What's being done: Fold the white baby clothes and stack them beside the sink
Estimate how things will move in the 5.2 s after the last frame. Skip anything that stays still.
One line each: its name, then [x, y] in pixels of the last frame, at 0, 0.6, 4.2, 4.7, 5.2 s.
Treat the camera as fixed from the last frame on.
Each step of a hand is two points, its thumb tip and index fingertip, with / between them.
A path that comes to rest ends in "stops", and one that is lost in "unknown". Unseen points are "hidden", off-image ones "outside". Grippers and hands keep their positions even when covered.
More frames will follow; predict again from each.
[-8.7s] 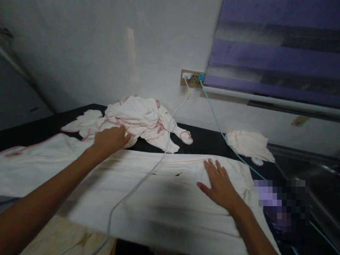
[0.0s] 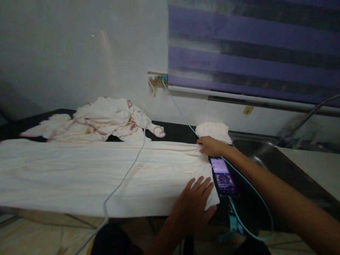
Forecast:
long white baby garment: [90, 178] [106, 182] [121, 183] [125, 180] [105, 186]
left hand: [216, 209]/[214, 187] [206, 210]/[212, 208] unknown
right hand: [203, 151]/[199, 149] [221, 210]/[206, 204] [190, 176]/[187, 175] [195, 178]/[191, 176] [193, 178]/[194, 179]

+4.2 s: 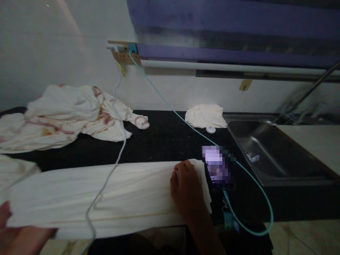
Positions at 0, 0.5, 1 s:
long white baby garment: [77, 200] [85, 195] [63, 204]
right hand: [178, 173]/[173, 171] [183, 175]/[178, 173] [180, 175]/[182, 175]

